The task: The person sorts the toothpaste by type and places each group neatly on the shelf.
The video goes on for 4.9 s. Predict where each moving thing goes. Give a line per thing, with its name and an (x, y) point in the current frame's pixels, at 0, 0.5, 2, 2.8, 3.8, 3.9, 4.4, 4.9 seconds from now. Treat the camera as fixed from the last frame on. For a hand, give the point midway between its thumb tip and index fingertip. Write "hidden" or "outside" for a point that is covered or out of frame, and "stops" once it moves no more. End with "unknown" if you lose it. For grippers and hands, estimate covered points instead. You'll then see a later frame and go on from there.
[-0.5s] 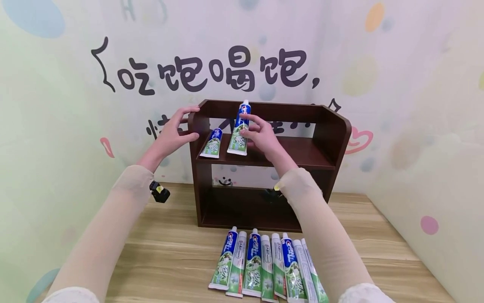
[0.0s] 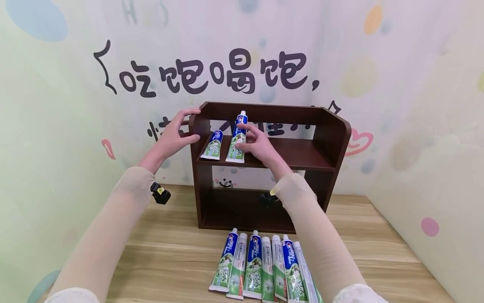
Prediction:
right hand: (236, 133) (237, 136) (237, 142) (237, 145) stops

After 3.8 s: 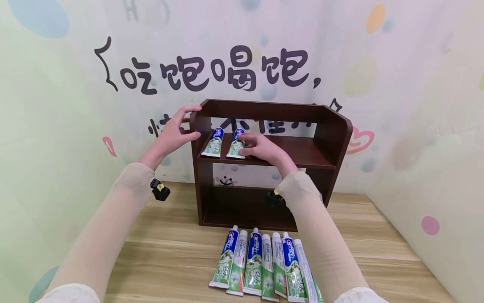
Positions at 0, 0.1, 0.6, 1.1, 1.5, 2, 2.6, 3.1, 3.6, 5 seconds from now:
right hand: (237, 144) (237, 144) (237, 144) (237, 144) (238, 142) (247, 137) (260, 157) (270, 174) (276, 192) (284, 226)

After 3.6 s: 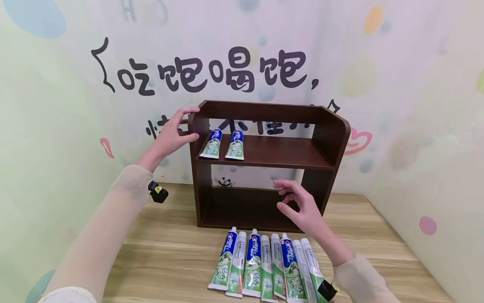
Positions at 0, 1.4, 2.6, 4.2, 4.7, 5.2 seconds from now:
right hand: (275, 193) (283, 227) (285, 250) stops

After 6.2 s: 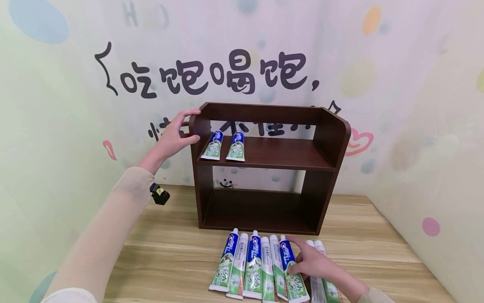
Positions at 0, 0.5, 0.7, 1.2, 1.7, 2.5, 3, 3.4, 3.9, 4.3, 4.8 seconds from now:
blue and green toothpaste tube: (292, 269) (292, 264) (292, 259) (292, 242) (291, 229) (285, 194) (280, 171) (278, 151) (271, 139) (269, 135) (266, 139)
right hand: (285, 253) (287, 247) (287, 243) (289, 225) (289, 213) (285, 181) (282, 160) (280, 141) (275, 127) (269, 126) (265, 134)

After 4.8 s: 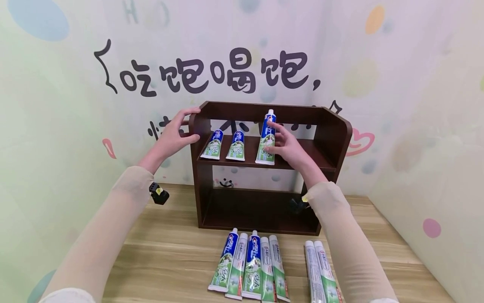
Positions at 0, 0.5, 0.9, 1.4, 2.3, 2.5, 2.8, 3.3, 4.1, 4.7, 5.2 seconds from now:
blue and green toothpaste tube: (267, 139) (266, 143) (266, 145) (265, 147) stops
right hand: (266, 134) (265, 138) (265, 140) (264, 143) (263, 146) stops

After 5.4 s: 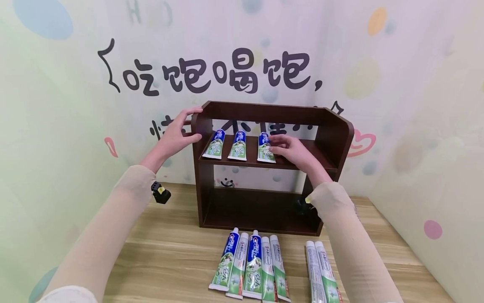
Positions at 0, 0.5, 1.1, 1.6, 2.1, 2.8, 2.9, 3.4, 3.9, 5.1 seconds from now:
right hand: (268, 143) (269, 141) (268, 147) (262, 168) (256, 187) (250, 213) (250, 216) (249, 233) (251, 242) (243, 247)

